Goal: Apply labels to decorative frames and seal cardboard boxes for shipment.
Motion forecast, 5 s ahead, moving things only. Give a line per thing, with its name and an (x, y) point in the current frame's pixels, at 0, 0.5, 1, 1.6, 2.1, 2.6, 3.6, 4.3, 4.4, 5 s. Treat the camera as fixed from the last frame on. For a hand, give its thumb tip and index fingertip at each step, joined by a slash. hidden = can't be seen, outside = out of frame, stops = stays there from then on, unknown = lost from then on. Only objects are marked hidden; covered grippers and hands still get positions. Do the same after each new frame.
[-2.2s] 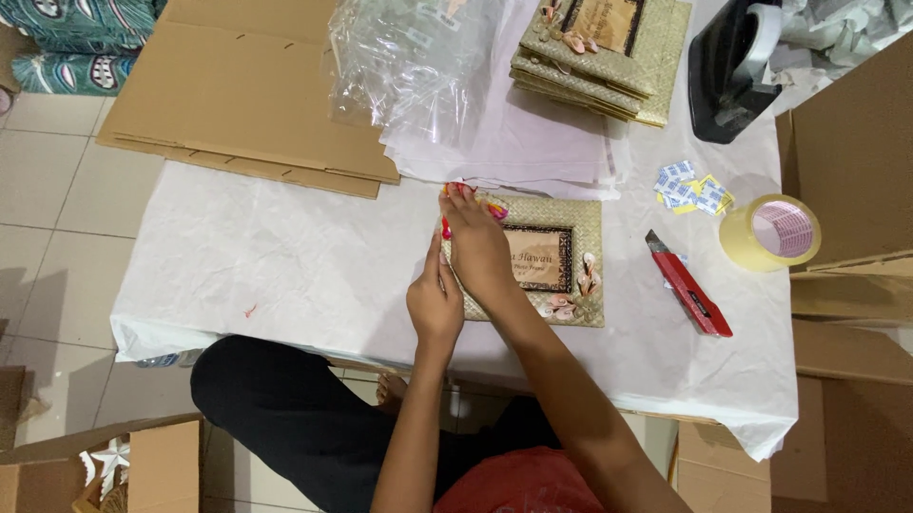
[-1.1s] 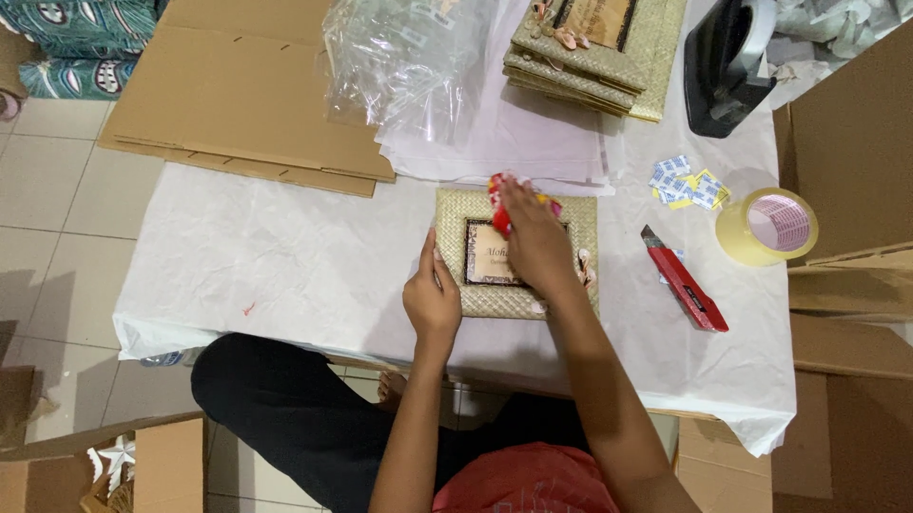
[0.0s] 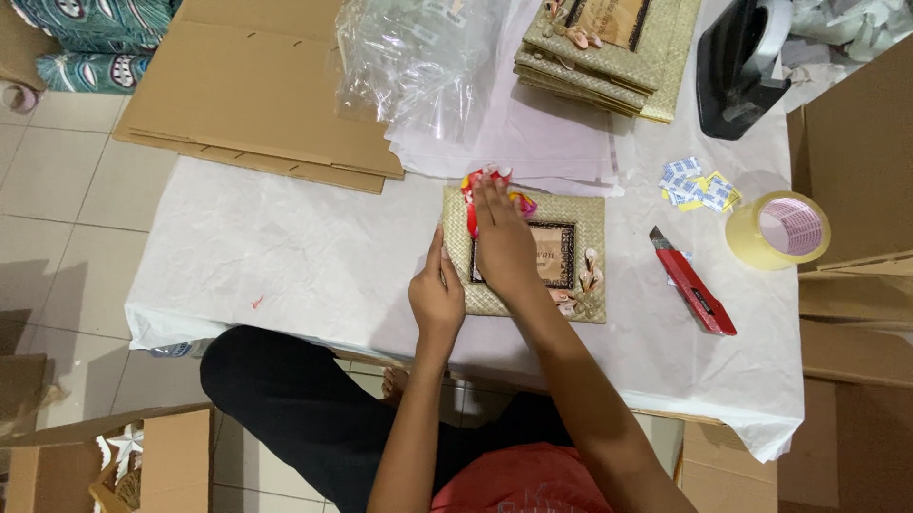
small multicolored floral cloth: (489, 197) (465, 201) (488, 198) (502, 199) (451, 210) (456, 237) (461, 201) (464, 255) stops
left hand: (442, 256)/(440, 228) (441, 256)/(439, 227) (441, 255)/(441, 228) (441, 254)/(439, 227) (442, 252)/(440, 225) (428, 247)/(446, 229) (421, 252)/(446, 233) (426, 256)/(451, 228) (427, 256)/(449, 227) (433, 261)/(445, 223)
right hand: (492, 232)/(475, 186) (460, 234)/(446, 193) (489, 233)/(472, 190) (514, 200)/(504, 188) (459, 223)/(449, 206) (459, 271)/(451, 244) (443, 239)/(448, 198) (463, 300)/(449, 268) (463, 300)/(447, 274) (462, 303)/(448, 286)

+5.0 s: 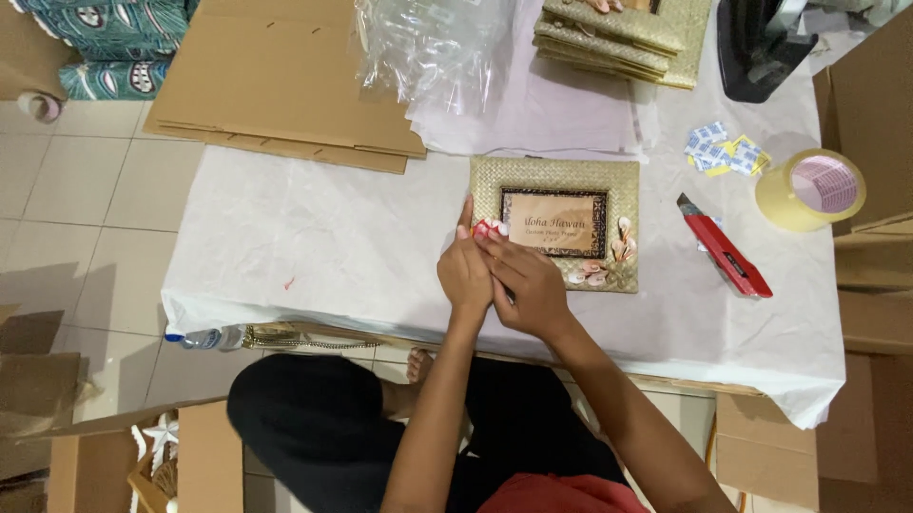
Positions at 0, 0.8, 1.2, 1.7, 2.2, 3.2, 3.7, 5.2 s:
small multicolored floral cloth: (489, 232) (484, 239) (481, 243) (500, 245) (493, 244) (501, 178) (494, 195) (496, 162)
left hand: (460, 233)/(469, 197) (475, 229)/(474, 211) (466, 225)/(469, 220) (484, 224)/(478, 223) (487, 227)/(483, 222) (488, 220)/(482, 220) (489, 219)/(483, 219) (491, 219)/(489, 204)
right hand: (490, 275)/(475, 258) (490, 274)/(473, 259) (490, 269)/(473, 261) (508, 258)/(496, 252) (497, 263)/(485, 259) (510, 189)/(498, 190) (500, 204)/(497, 187) (505, 164)/(500, 161)

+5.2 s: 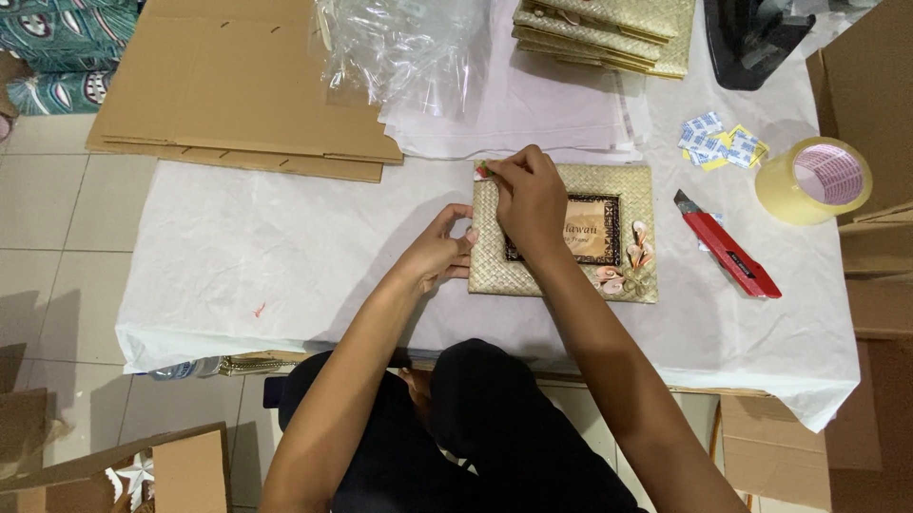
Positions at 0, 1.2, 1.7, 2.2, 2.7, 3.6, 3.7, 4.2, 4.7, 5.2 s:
small multicolored floral cloth: (484, 171) (483, 173) (481, 238) (514, 260) (492, 259) (528, 250) (523, 249) (570, 255) (529, 248) (524, 255)
left hand: (481, 231)/(478, 214) (478, 234)/(478, 215) (474, 215)/(474, 218) stops
right hand: (494, 173)/(488, 170) (500, 177)/(487, 171) (490, 254)/(470, 251) (530, 268)/(507, 274) (506, 270)/(484, 277) (517, 271)/(507, 251) (511, 268)/(499, 246) (563, 279)/(556, 266) (524, 274)/(514, 258) (519, 279)/(517, 266)

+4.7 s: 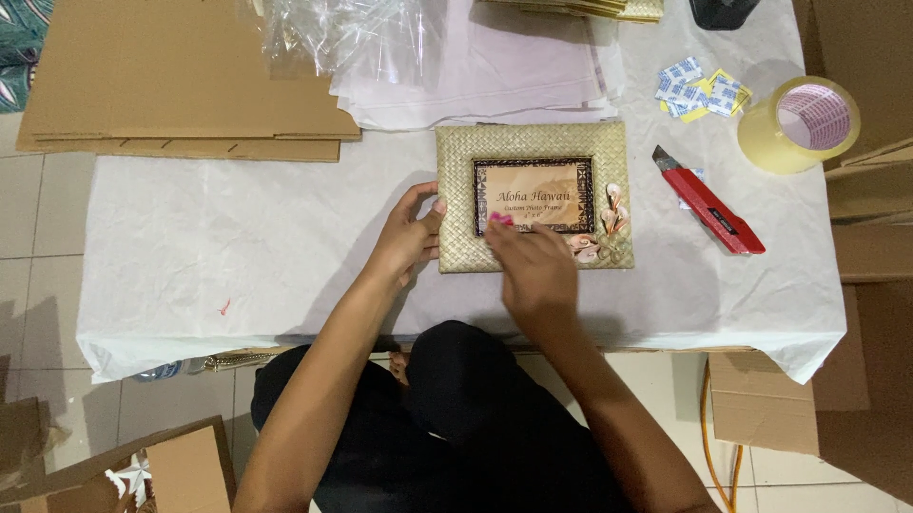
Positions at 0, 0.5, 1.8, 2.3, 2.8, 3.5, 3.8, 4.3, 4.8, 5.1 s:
small multicolored floral cloth: (499, 224) (494, 231) (493, 223) (551, 229) (503, 226) (518, 233) (548, 230) (485, 216) (519, 225) (549, 226)
right hand: (496, 252)/(484, 235) (491, 257)/(488, 243) (489, 263)/(476, 237) (547, 255)/(542, 236) (499, 262)/(488, 246) (515, 265)/(509, 251) (537, 254)/(533, 236) (471, 249)/(469, 227) (524, 258)/(513, 232) (548, 254)/(537, 230)

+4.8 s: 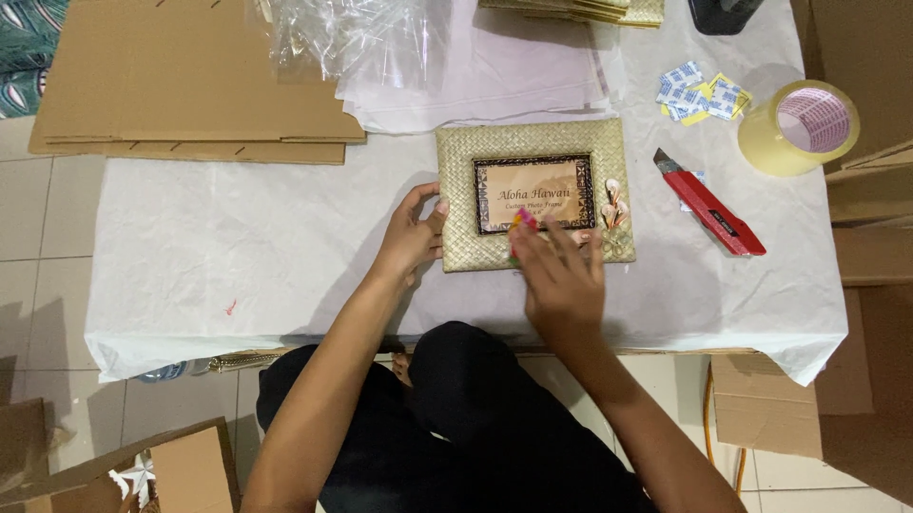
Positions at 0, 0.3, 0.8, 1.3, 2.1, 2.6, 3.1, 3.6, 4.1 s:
small multicolored floral cloth: (521, 225) (550, 225) (482, 220) (529, 229) (496, 222) (534, 228) (534, 228) (533, 228) (511, 222)
left hand: (448, 201)/(446, 187) (448, 201)/(445, 186) (448, 200)/(446, 186) (449, 199)/(447, 185) (447, 199)/(446, 198) (451, 209)/(444, 210) stops
right hand: (525, 257)/(514, 231) (549, 254)/(538, 229) (477, 255)/(468, 228) (532, 263)/(519, 241) (499, 259)/(484, 236) (530, 261)/(523, 234) (528, 262)/(522, 233) (527, 262)/(522, 234) (508, 261)/(499, 232)

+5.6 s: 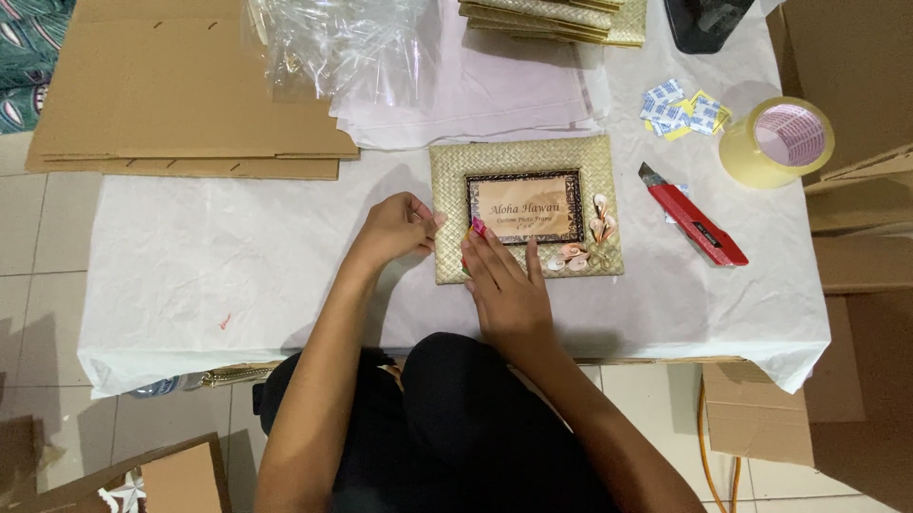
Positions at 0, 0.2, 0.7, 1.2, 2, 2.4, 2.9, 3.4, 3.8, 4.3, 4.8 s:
small multicolored floral cloth: (475, 235) (480, 239) (536, 240) (498, 240) (536, 265) (485, 260) (501, 243) (516, 244) (478, 245) (528, 259) (477, 255)
left hand: (439, 222)/(431, 222) (437, 223)/(430, 222) (441, 222)/(430, 222) (441, 223)/(431, 221) (442, 219)/(430, 220) (441, 219)/(430, 220) (442, 221)/(431, 221) (441, 219)/(429, 218) (442, 220)/(435, 218) (442, 223)/(435, 220) (450, 248)/(438, 183)
right hand: (464, 279)/(461, 241) (478, 279)/(468, 247) (537, 269)/(526, 247) (498, 272)/(484, 250) (537, 257)/(532, 261) (464, 278)/(469, 261) (503, 265)/(495, 249) (516, 268)/(507, 250) (475, 274)/(469, 250) (522, 280)/(523, 265) (488, 281)/(471, 262)

